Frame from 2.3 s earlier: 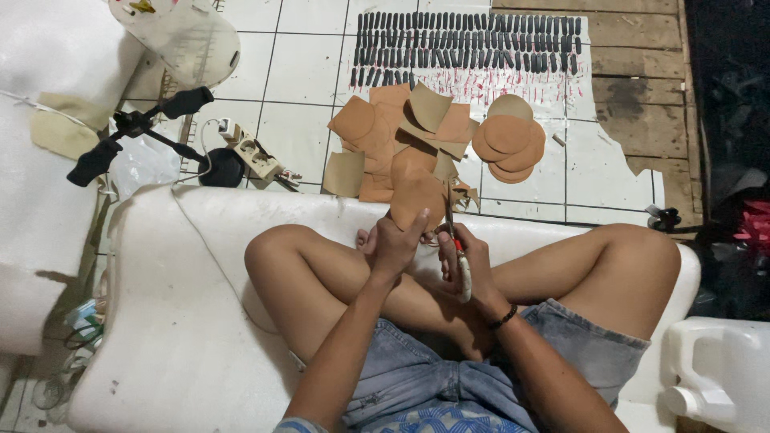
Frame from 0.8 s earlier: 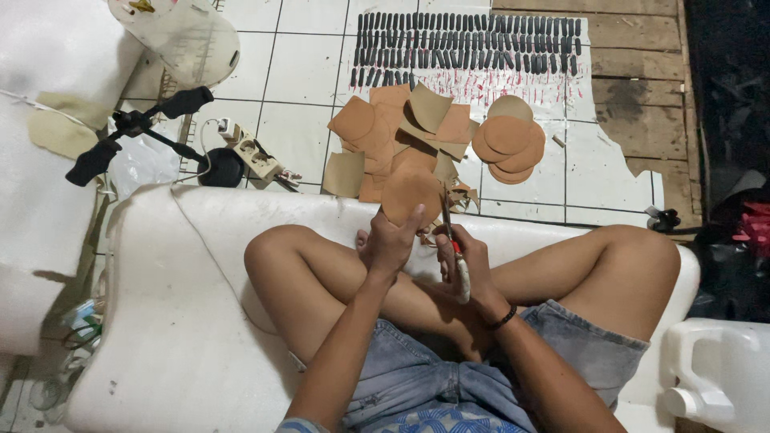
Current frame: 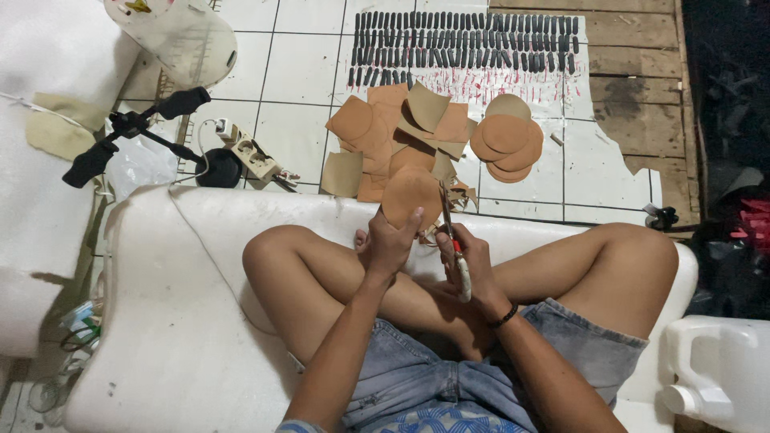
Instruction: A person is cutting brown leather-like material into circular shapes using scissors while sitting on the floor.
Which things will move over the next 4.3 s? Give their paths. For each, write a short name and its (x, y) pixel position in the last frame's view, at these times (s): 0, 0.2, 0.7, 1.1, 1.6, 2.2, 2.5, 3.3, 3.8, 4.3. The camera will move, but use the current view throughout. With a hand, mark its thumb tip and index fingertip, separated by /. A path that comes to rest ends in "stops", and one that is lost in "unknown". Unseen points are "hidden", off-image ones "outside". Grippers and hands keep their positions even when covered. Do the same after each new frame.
red-handled scissors: (455, 243) (455, 243) (454, 244) (454, 246) (469, 233) (464, 232) (457, 236) stops
round brown leather piece: (411, 198) (411, 199) (408, 198) (405, 198) (432, 220) (426, 212) (416, 205) stops
left hand: (420, 215)/(409, 223) (417, 215)/(409, 221) (411, 213)/(406, 217) (411, 214)/(406, 214) (436, 233)/(427, 231) (436, 220)/(431, 221) (428, 217)/(422, 220) stops
right hand: (443, 240)/(439, 246) (442, 241)/(439, 244) (441, 242)/(440, 249) (440, 244)/(439, 249) (456, 232)/(455, 245) (454, 227)/(455, 240) (449, 236)/(438, 238) (450, 236)/(439, 246) (443, 241)/(436, 250) (441, 242)/(436, 251)

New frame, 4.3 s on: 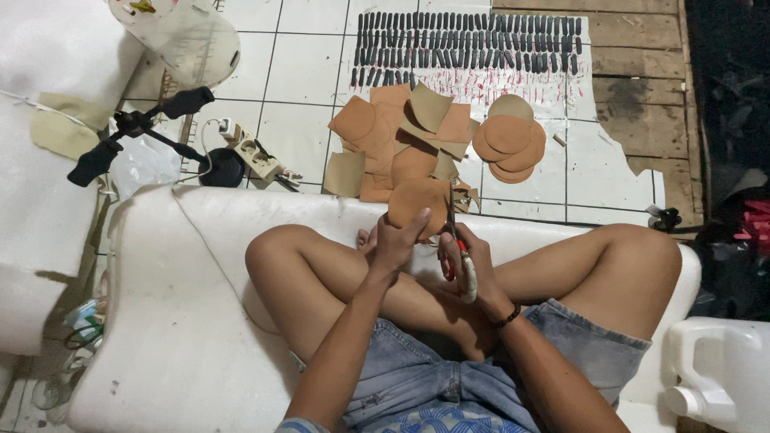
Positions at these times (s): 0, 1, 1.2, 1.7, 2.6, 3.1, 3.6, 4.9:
left hand: (432, 216)/(426, 215) (427, 216)/(418, 215) (419, 211)/(411, 216) (426, 217)/(421, 217) (417, 213)/(411, 239) (442, 217)/(428, 220) (425, 212)/(422, 236) (423, 216)/(420, 238)

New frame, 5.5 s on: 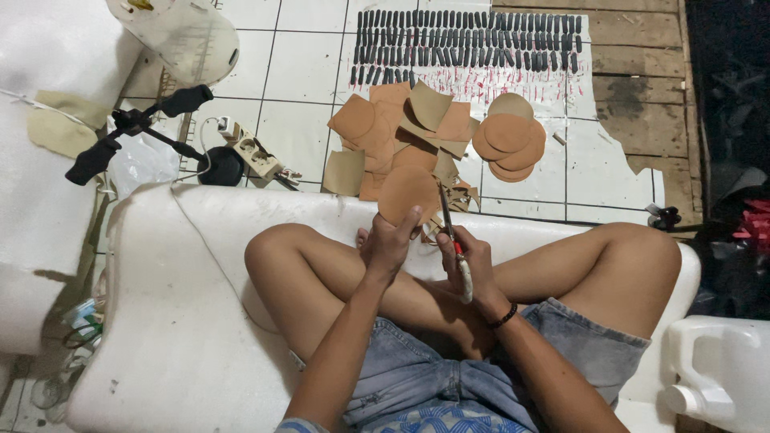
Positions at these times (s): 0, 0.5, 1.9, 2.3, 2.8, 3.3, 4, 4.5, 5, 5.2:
red-handled scissors: (455, 244) (464, 231) (540, 194) (529, 201) (518, 201) (487, 215) (480, 214) (484, 211) (453, 238) (454, 235)
round brown leather piece: (408, 197) (428, 208) (509, 137) stops
brown leather piece with traced circle: (414, 156) (414, 156) (414, 156) (414, 156) (418, 167) (446, 215) (443, 239) (432, 219) (417, 204) (421, 205)
left hand: (419, 214)/(417, 236) (427, 214)/(426, 221) (412, 213)/(415, 191) (405, 175)/(394, 164) (412, 192)/(407, 176) (413, 208)/(427, 192) (444, 229)/(439, 220) (426, 215)/(422, 223) (416, 211)/(404, 211) (419, 213)/(410, 208)
right hand: (444, 241)/(440, 249) (452, 234)/(448, 242) (539, 176)/(535, 187) (522, 189)/(523, 202) (510, 191)/(509, 208) (480, 207)/(470, 208) (455, 229)/(465, 196) (463, 219)/(466, 198) (435, 244)/(439, 250) (437, 246)/(442, 249)

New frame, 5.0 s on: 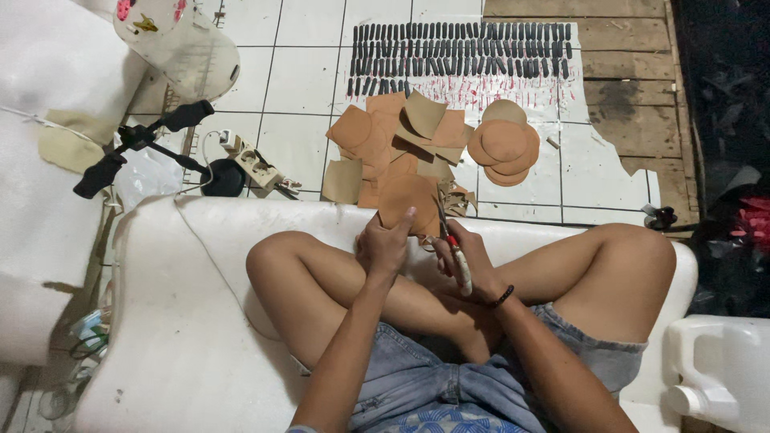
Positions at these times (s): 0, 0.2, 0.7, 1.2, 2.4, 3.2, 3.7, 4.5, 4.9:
left hand: (414, 215)/(402, 215) (417, 217)/(409, 213) (418, 219)/(410, 215) (415, 213)/(404, 208) (423, 225)/(421, 221) (419, 214)/(419, 208) (412, 219)/(405, 203) (411, 216)/(407, 207) (425, 215)/(414, 207)

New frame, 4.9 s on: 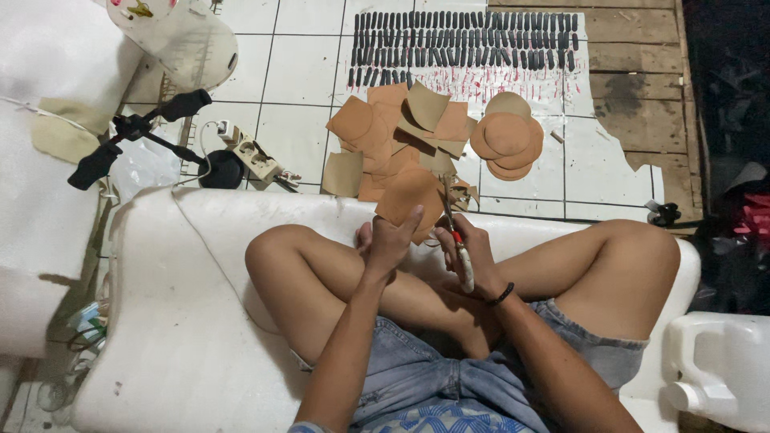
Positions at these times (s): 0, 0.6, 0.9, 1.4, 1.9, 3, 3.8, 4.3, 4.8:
red-handled scissors: (455, 235) (454, 237) (456, 236) (456, 237) (459, 238) (459, 244) (450, 240) (441, 243) (433, 253)
brown leather piece with traced circle: (409, 203) (405, 202) (408, 203) (405, 203) (407, 205) (402, 200) (422, 195) (397, 185) (393, 182)
left hand: (426, 209)/(415, 201) (420, 212)/(414, 200) (422, 214)/(418, 202) (411, 212)/(403, 215) (421, 216)/(409, 221) (408, 212)/(408, 206) (429, 222)/(421, 203) (380, 199)/(377, 188) (395, 200)/(388, 190)
right hand: (439, 237)/(438, 238) (439, 238)/(439, 238) (441, 237)/(440, 238) (442, 237)/(442, 238) (443, 237)/(443, 237) (444, 242)/(446, 243) (439, 236)/(437, 240) (429, 242)/(430, 245) (422, 253)/(424, 250)

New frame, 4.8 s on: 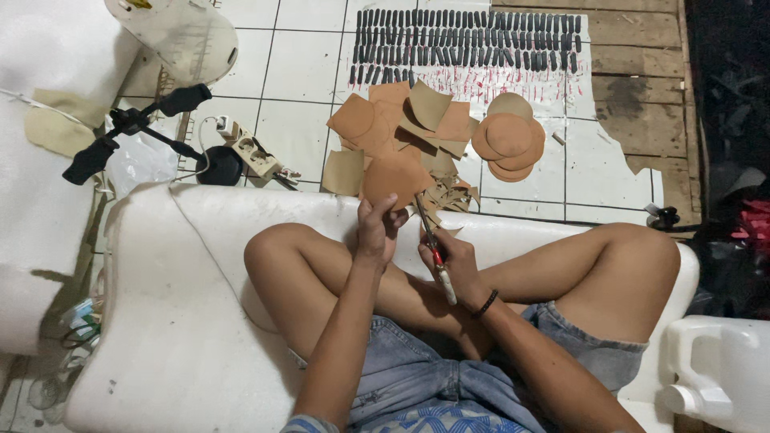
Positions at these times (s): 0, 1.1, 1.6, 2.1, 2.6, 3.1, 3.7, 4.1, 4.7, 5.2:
red-handled scissors: (434, 253) (449, 241) stops
brown leather piece with traced circle: (396, 180) (407, 195) (410, 197) (409, 195) (406, 193) (400, 189) (406, 194) stops
left hand: (397, 199)/(390, 189) (420, 206)/(410, 226) (425, 211)/(418, 218) (423, 206)/(419, 222) (419, 204)/(416, 225) (421, 209)/(418, 228) (425, 211)/(418, 235) (419, 213)/(410, 230) (425, 214)/(419, 232) (432, 215)/(424, 225)
right hand: (423, 252)/(425, 250) (430, 243)/(428, 241) (433, 241)/(432, 239) (436, 238)/(437, 241) (438, 239)/(438, 242) (431, 244)/(433, 245) (439, 238)/(439, 240) (436, 240)/(437, 241) (429, 244)/(429, 246) (432, 243)/(431, 245)

